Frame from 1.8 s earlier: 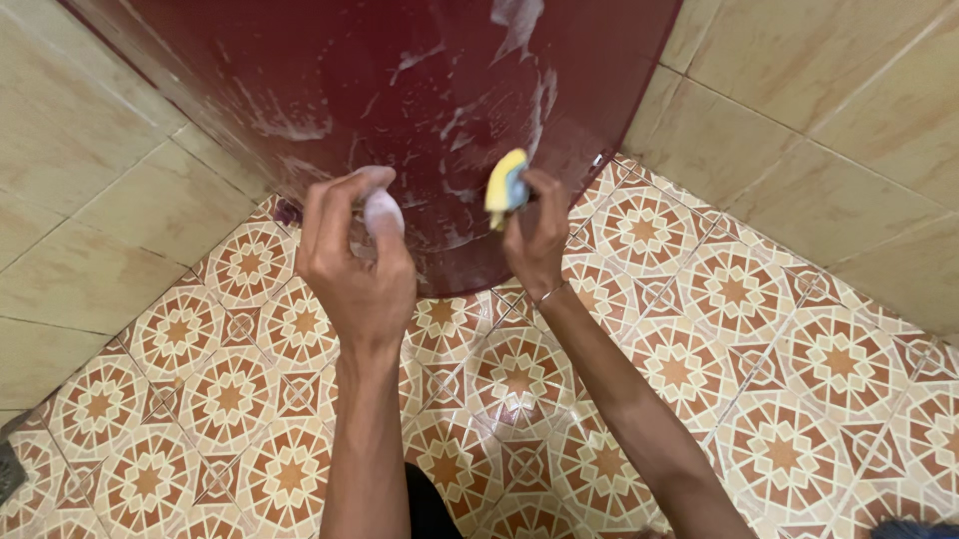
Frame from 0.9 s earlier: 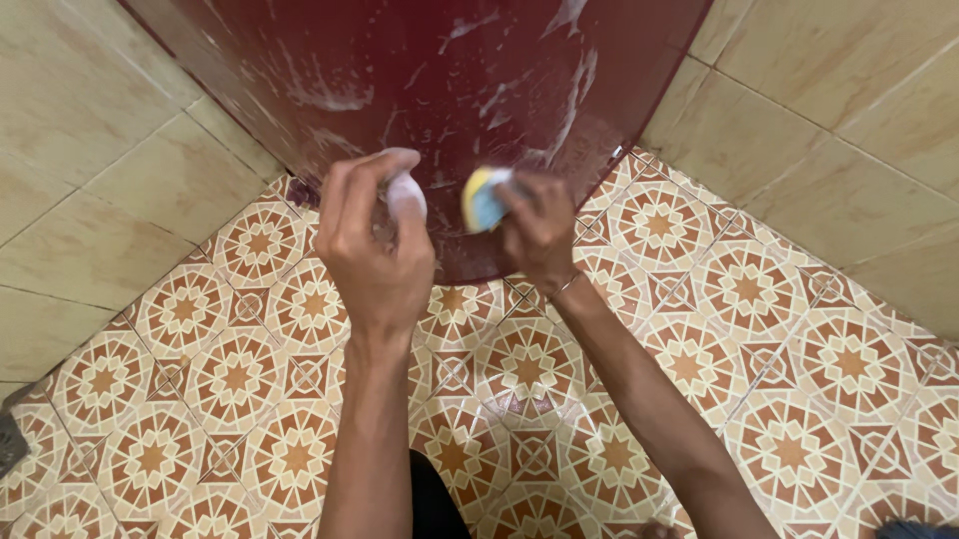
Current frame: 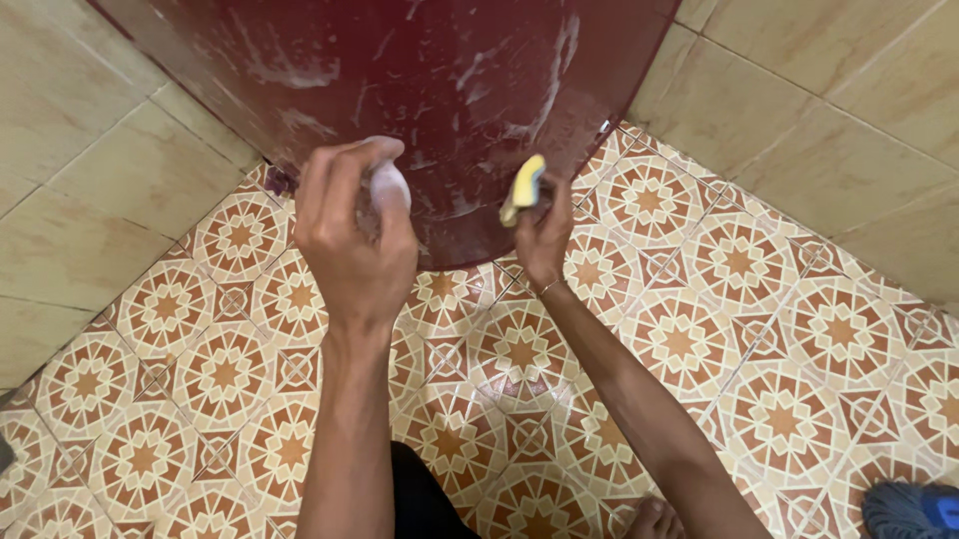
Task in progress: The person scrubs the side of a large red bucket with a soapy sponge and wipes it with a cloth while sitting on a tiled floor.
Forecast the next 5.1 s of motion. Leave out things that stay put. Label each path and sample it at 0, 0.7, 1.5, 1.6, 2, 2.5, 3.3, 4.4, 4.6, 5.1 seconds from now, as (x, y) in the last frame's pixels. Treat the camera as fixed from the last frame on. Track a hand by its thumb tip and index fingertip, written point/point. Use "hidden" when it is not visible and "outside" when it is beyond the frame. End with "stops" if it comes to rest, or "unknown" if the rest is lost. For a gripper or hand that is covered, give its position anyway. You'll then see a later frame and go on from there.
yellow and blue sponge: (524, 189) (498, 216) (498, 210) (499, 205) (507, 191) (505, 179) (508, 206) (503, 215) (509, 214) (502, 221)
left hand: (379, 172)/(391, 147) (419, 180)/(429, 156) (423, 174)/(434, 152) (423, 176)/(434, 154) (423, 183)/(433, 159) (426, 185)/(437, 163) (439, 186)/(445, 162) (430, 182)/(438, 162) (419, 188)/(427, 166) (401, 195)/(412, 177)
right hand: (527, 205)/(536, 173) (517, 227)/(513, 205) (516, 221)/(511, 197) (512, 218)/(514, 192) (521, 208)/(523, 175) (521, 196)/(521, 165) (524, 223)/(521, 191) (514, 230)/(516, 206) stops

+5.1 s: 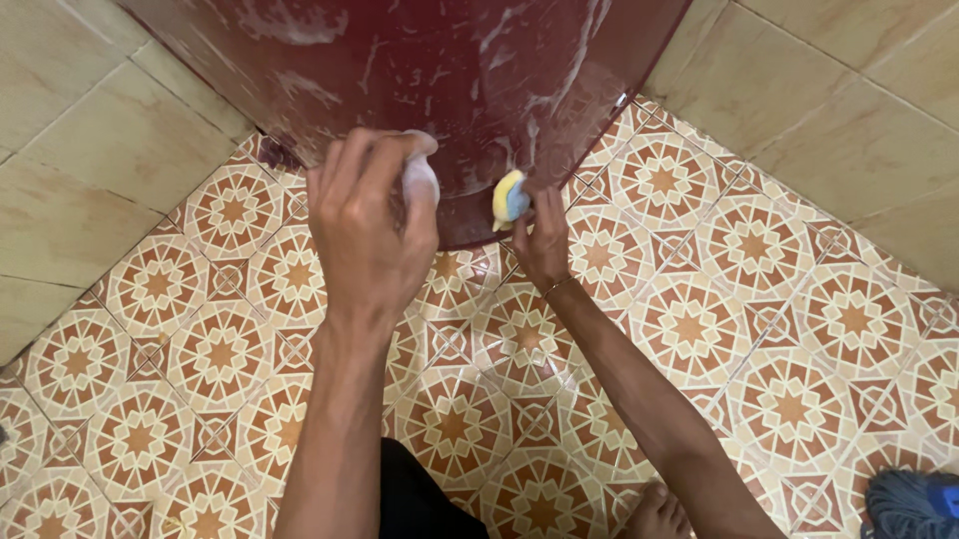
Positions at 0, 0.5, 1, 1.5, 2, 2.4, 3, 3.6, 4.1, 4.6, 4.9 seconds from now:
left hand: (414, 169)/(426, 150) (404, 203)/(414, 184) (381, 252)/(391, 238) (380, 248)/(388, 234) (392, 247)/(398, 230) (410, 245)/(417, 227) (402, 247)/(409, 228) (402, 242)/(409, 227) (404, 246)/(408, 225) (412, 249)/(415, 235) (416, 248)/(419, 235)
right hand: (529, 213)/(525, 186) (523, 215)/(519, 187) (502, 216)/(503, 187) (520, 209)/(508, 189) (528, 212)/(523, 190) (527, 214)/(520, 185) (530, 208)/(520, 184) (521, 215)/(538, 193) (511, 216)/(525, 199) (523, 211)/(535, 200) (523, 219)/(527, 205)

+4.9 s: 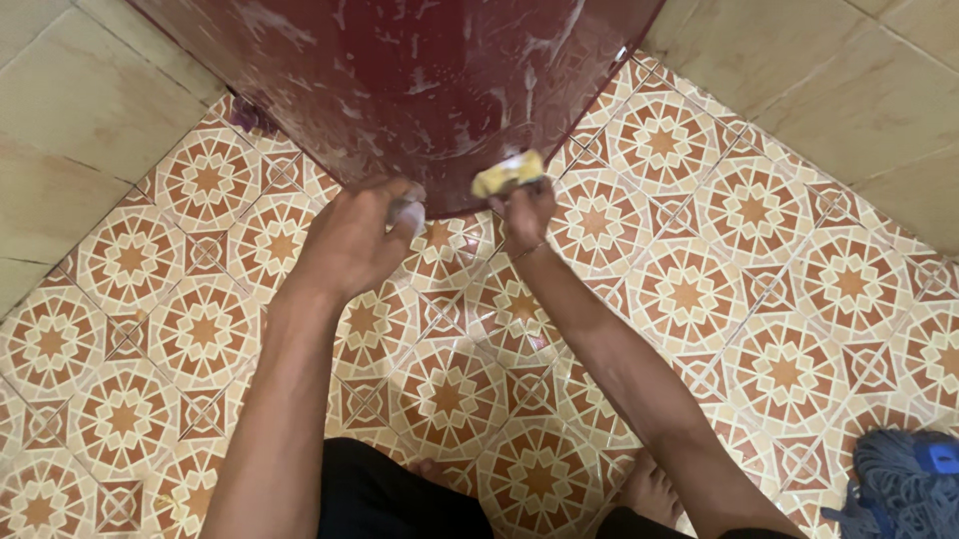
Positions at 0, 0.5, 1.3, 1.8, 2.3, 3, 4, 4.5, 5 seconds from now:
yellow and blue sponge: (508, 175) (510, 174) (543, 147) (531, 157) (501, 178) (507, 178) (497, 168) (488, 161) (470, 180)
left hand: (411, 214)/(413, 200) (423, 210)/(421, 193) (445, 214)/(442, 194) (459, 209)/(457, 188) (452, 204)/(453, 181) (410, 210)/(410, 191) (361, 258)/(371, 251) (366, 270)/(379, 261) (363, 247)/(377, 240)
right hand: (518, 184)/(522, 169) (511, 181)/(525, 165) (544, 150)/(555, 136) (533, 159)/(547, 143) (498, 187)/(518, 163) (505, 180)/(529, 168) (517, 177)/(504, 161) (495, 166)/(491, 155) (496, 179)/(476, 177)

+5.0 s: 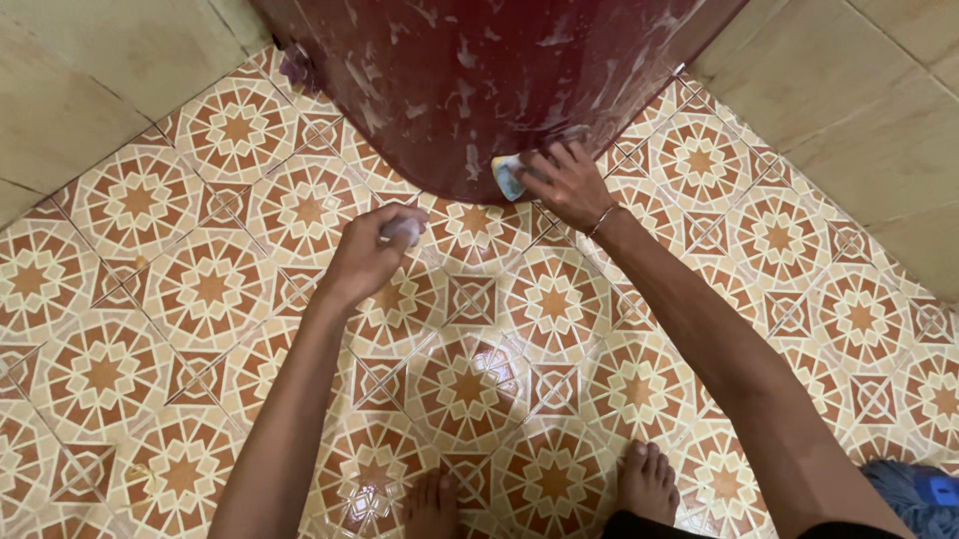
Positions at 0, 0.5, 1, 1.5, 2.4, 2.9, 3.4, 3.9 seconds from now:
yellow and blue sponge: (511, 175) (528, 169) (512, 173) (515, 162) (521, 149) (548, 143) (530, 143) (523, 143)
left hand: (411, 226)/(424, 220) (406, 227)/(419, 219) (405, 232)/(419, 220) (404, 234)/(417, 221) (402, 241)/(418, 232) (409, 243)/(423, 236) (421, 246)/(438, 235) (419, 248)/(432, 241)
right hand: (536, 178)/(520, 173) (539, 176)/(534, 159) (528, 177)/(512, 164) (536, 166)/(518, 152) (529, 157)/(520, 139) (557, 144)/(548, 129) (533, 141)/(530, 128) (538, 143)/(524, 132)

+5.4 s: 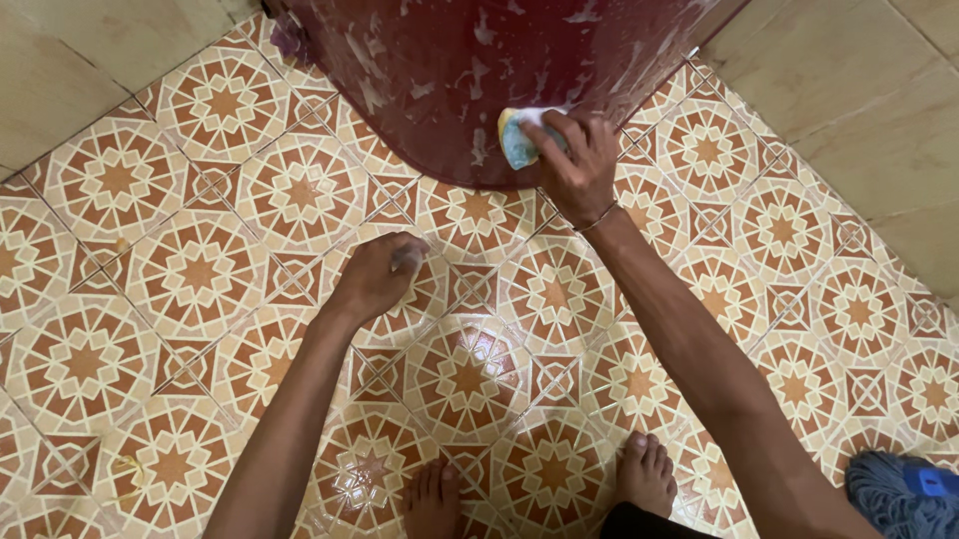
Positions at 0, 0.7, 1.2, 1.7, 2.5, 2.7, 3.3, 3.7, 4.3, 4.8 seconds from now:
yellow and blue sponge: (523, 136) (523, 141) (517, 165) (513, 158) (489, 146) (477, 157) (481, 165) (484, 153) (435, 124) (426, 118)
left hand: (413, 256)/(423, 250) (412, 260)/(423, 254) (406, 264)/(418, 258) (401, 265)/(410, 255) (438, 227)/(442, 199) (466, 172)/(450, 149) (448, 165)/(454, 150) (439, 155)/(419, 132) (445, 136)/(414, 113) (440, 126)/(414, 108)
right hand: (530, 137)/(528, 124) (526, 150)/(527, 132) (537, 163)/(520, 155) (531, 156)/(516, 150) (507, 150)/(506, 121) (499, 173)/(499, 136) (487, 204)/(491, 174) (505, 179)/(502, 153) (527, 133)/(520, 111) (551, 125)/(673, 27)

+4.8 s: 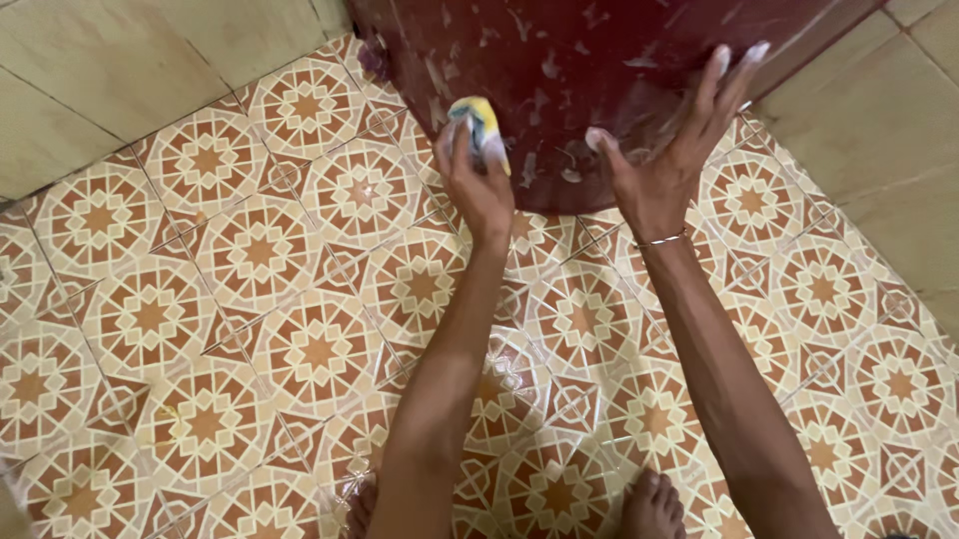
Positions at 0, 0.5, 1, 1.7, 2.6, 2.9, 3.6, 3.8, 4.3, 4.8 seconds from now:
yellow and blue sponge: (479, 130) (480, 114) (475, 140) (479, 165) (469, 150) (467, 142) (481, 149) stops
left hand: (491, 139)/(470, 120) (496, 142)/(478, 113) (465, 142)/(464, 130) (465, 161)/(466, 148) (466, 158)/(458, 140) (473, 162)/(459, 136) (489, 171)/(470, 149) (479, 159)/(464, 140) (488, 170)/(466, 143) (486, 166)/(459, 143)
right hand: (595, 148)/(719, 71) (602, 131)/(738, 61) (607, 131)/(750, 64) (600, 131)/(744, 62) (596, 130)/(739, 59) (613, 133)/(739, 62) (612, 133)/(726, 61) (615, 132)/(720, 61) (604, 140)/(725, 66) (594, 145)/(710, 57)

